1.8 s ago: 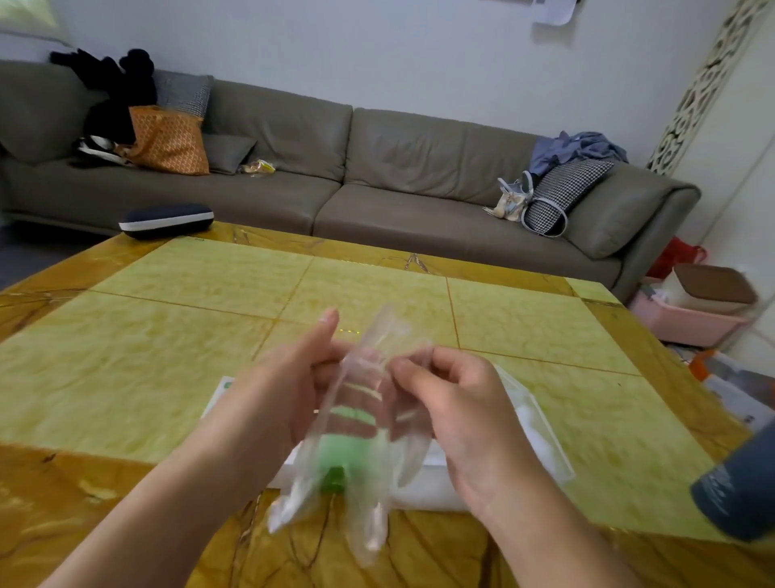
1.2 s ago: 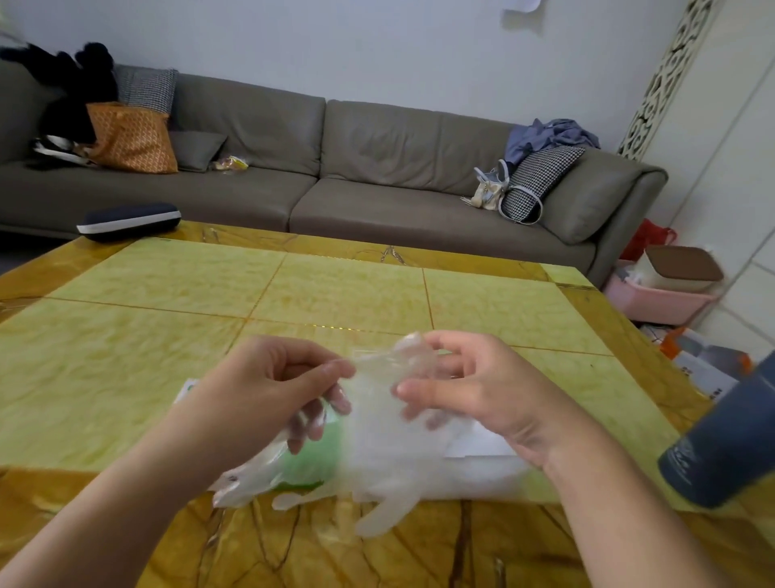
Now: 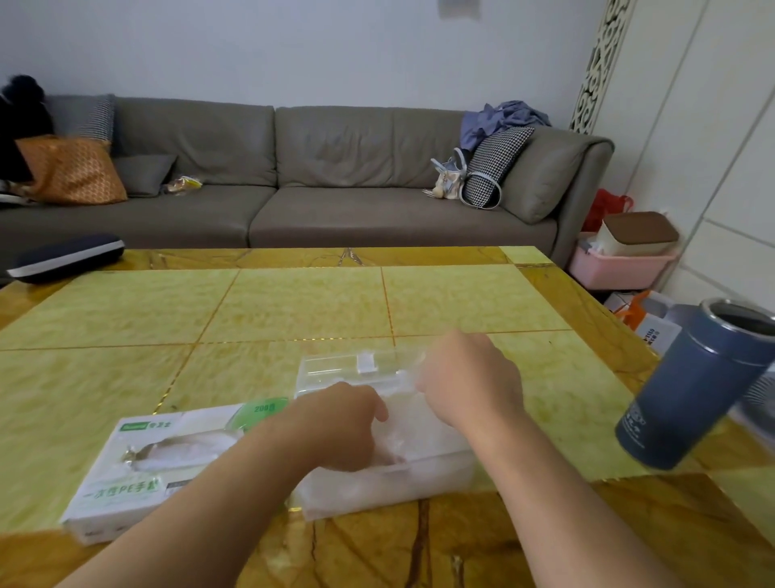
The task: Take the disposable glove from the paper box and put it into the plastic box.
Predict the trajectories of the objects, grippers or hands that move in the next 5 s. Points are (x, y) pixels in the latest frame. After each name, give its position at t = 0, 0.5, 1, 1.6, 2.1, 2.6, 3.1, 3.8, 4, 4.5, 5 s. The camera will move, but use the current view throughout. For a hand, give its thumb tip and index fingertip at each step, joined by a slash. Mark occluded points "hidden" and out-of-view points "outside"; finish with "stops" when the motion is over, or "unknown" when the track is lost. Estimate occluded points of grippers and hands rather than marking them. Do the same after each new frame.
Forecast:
clear disposable glove: (412, 424) (394, 446) (375, 463) (381, 446) (318, 452) stops
clear disposable glove: hidden hidden hidden hidden hidden hidden hidden (204, 445) (203, 442) (195, 443) (187, 438)
white and green paper glove box: (179, 464) (179, 464) (179, 464) (179, 464) (179, 464) (179, 464) (179, 464) (179, 464) (179, 464) (165, 482) (160, 492)
left hand: (404, 464)/(388, 414) (374, 445)/(372, 437) (334, 475)/(376, 434) (374, 468)/(359, 468) (302, 394)/(326, 387) (214, 447)/(190, 462) (195, 440)/(195, 443) (184, 410)/(183, 424) (175, 397)/(183, 403) (188, 400)/(189, 422) (182, 368)/(193, 407)
right hand: (428, 376)/(435, 376) (415, 414)/(407, 417) (408, 479)/(419, 452) (406, 475)/(413, 446) (411, 416)/(388, 405) (267, 463)/(215, 441) (244, 506)/(202, 478) (240, 503)/(192, 469) (243, 497)/(192, 470) (242, 498)/(201, 489) (232, 530)/(191, 477)

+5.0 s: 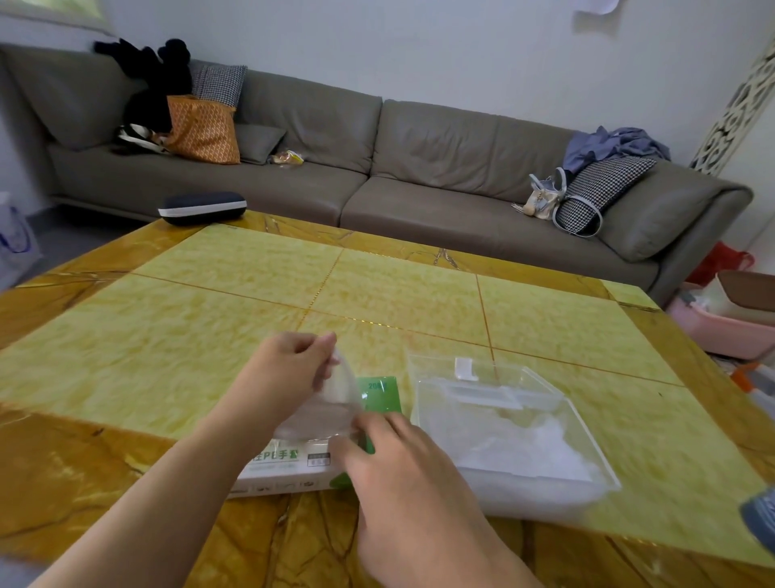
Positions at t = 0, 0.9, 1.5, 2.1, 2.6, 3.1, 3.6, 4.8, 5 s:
clear disposable glove: (327, 398) (367, 326) (501, 419) (535, 407) (571, 447) (582, 453) (556, 468) (542, 472) (533, 459)
left hand: (332, 333)/(335, 371) (307, 295)/(327, 318) (397, 355)/(401, 389) (422, 317)/(406, 286) (518, 454)/(494, 426) (484, 466)/(497, 436) (509, 467)/(497, 456) (455, 450)/(456, 447) (471, 413)/(477, 411)
right hand: (369, 494)/(336, 435) (453, 383)/(447, 332) (496, 359)/(489, 382) (552, 363)/(540, 379) (554, 401)/(553, 420) (585, 417)/(586, 413) (532, 432)/(521, 435) (547, 480)/(542, 473) (550, 438)/(528, 436)

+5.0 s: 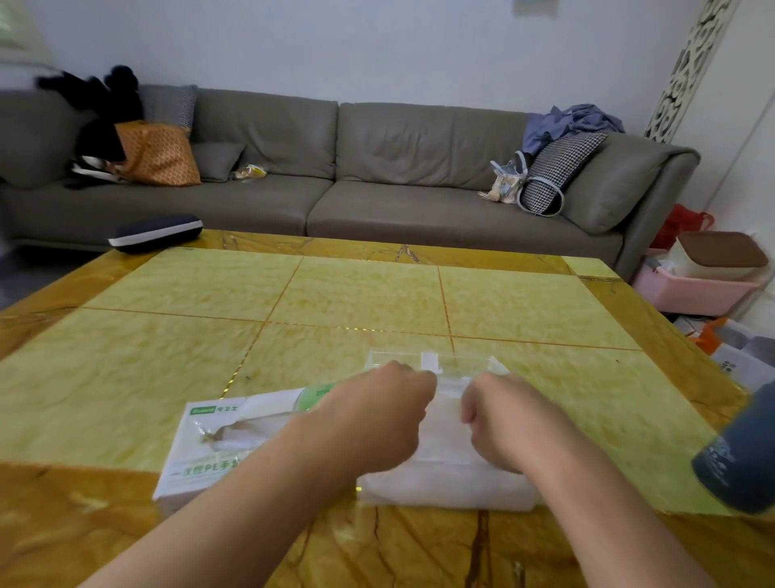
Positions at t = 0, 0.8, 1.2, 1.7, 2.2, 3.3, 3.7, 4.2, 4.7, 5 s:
clear disposable glove: hidden hidden hidden (226, 430) (234, 421) (228, 333) (264, 429) (339, 407) (455, 412) (493, 432)
left hand: (411, 404)/(420, 400) (261, 422)/(253, 425) (279, 408)/(263, 422) (299, 387)/(281, 396) (249, 383)/(264, 394) (232, 313)/(257, 346) (318, 375)/(332, 413) (324, 374)/(330, 387) (440, 335)/(465, 339) (447, 435)/(447, 419)
right hand: (494, 417)/(475, 418) (330, 479)/(294, 455) (333, 470)/(294, 452) (330, 466)/(293, 442) (329, 464)/(293, 445) (364, 409)/(332, 413) (373, 350)/(370, 358) (429, 346)/(425, 358) (481, 370)/(490, 398) (489, 386)/(497, 409)

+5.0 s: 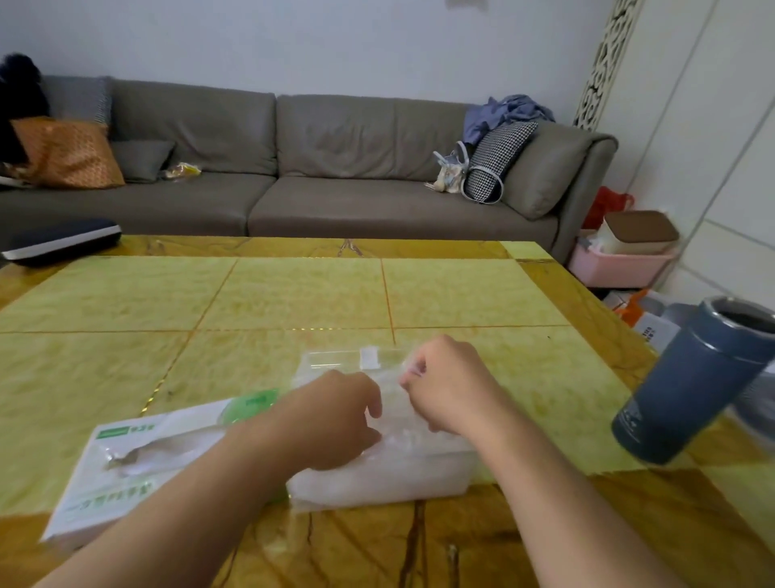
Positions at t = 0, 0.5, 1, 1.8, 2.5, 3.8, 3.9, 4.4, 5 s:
clear disposable glove: (394, 424) (406, 429) (377, 444) (362, 452) (257, 461) (257, 461) (257, 461) (257, 461) hidden
white and green paper glove box: (163, 464) (163, 464) (163, 464) (163, 464) (163, 464) (147, 476) (147, 476) (147, 475) (162, 472)
left hand: (380, 429)/(381, 413) (365, 448)/(366, 436) (382, 459)/(366, 450) (338, 440)/(367, 424) (324, 416)/(320, 438) (170, 360)/(169, 382) (202, 397)/(183, 403) (130, 332)/(142, 344) (203, 354)/(203, 379)
right hand: (420, 374)/(425, 397) (457, 383)/(451, 381) (387, 446)/(400, 448) (410, 447)/(403, 443) (400, 410)/(393, 419) (238, 483)/(200, 471) (236, 483)/(204, 470) (240, 482)/(209, 475) (249, 345)/(261, 354)

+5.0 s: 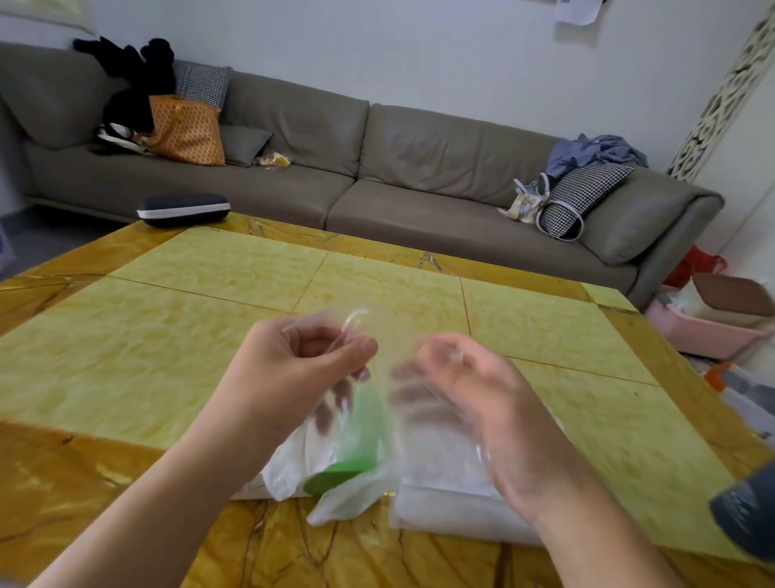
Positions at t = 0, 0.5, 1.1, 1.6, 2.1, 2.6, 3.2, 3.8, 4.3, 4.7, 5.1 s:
clear disposable glove: (363, 418) (523, 391) (591, 471) (613, 486) (594, 497) (527, 489) (489, 469) (489, 469) (489, 469) (489, 469) hidden
clear disposable glove: hidden hidden hidden hidden hidden hidden hidden (315, 420) (303, 409) (296, 363) (369, 375)
left hand: (371, 347)/(365, 369) (377, 344)/(380, 355) (483, 459)/(483, 444) (502, 516)/(470, 465) (476, 480)/(463, 457) (420, 483)/(470, 456) (318, 396)/(299, 412) (310, 387)/(310, 399) (297, 372)/(300, 378) (251, 303)/(266, 319) (324, 338)/(332, 354)
right hand: (422, 348)/(410, 357) (535, 353)/(519, 377) (524, 414)/(541, 432) (541, 424)/(565, 428) (525, 448)/(513, 450) (499, 510)/(491, 474) (495, 420)/(469, 399) (355, 482)/(320, 444) (351, 485)/(317, 447) (350, 484)/(324, 452) (386, 392)/(456, 298)

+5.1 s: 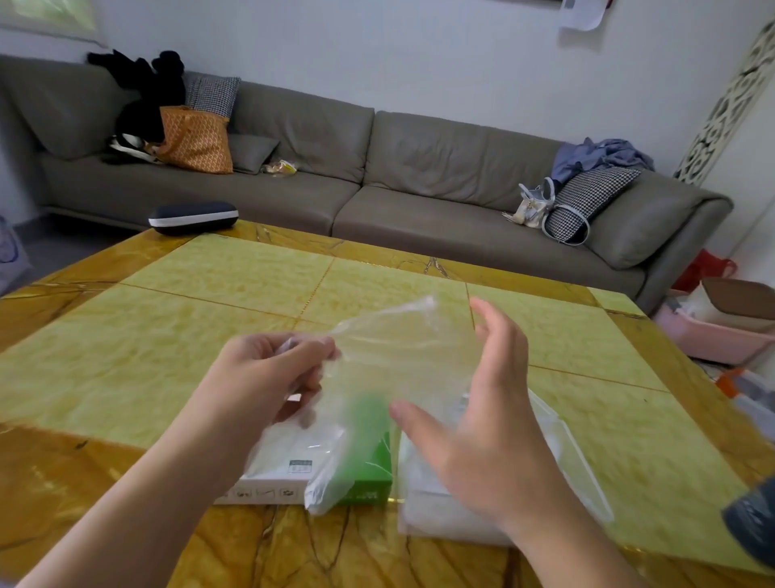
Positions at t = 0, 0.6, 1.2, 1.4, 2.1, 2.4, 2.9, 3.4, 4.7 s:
clear disposable glove: (375, 382) (470, 441) (591, 480) (589, 482) (581, 495) (545, 495) (506, 482) (473, 472) (473, 472)
left hand: (331, 345)/(339, 361) (352, 358)/(361, 373) (487, 462)/(491, 448) (498, 476)/(490, 453) (487, 487)/(476, 467) (464, 489)/(476, 473) (435, 414)/(475, 414) (334, 414)/(310, 414) (315, 383)/(321, 376)
right hand: (392, 399)/(462, 305) (486, 379)/(486, 390) (524, 391)/(537, 429) (518, 398)/(547, 434) (526, 448)/(517, 455) (494, 499)/(504, 504) (500, 505)/(498, 475) (523, 442)/(489, 440) (337, 498)/(298, 466)

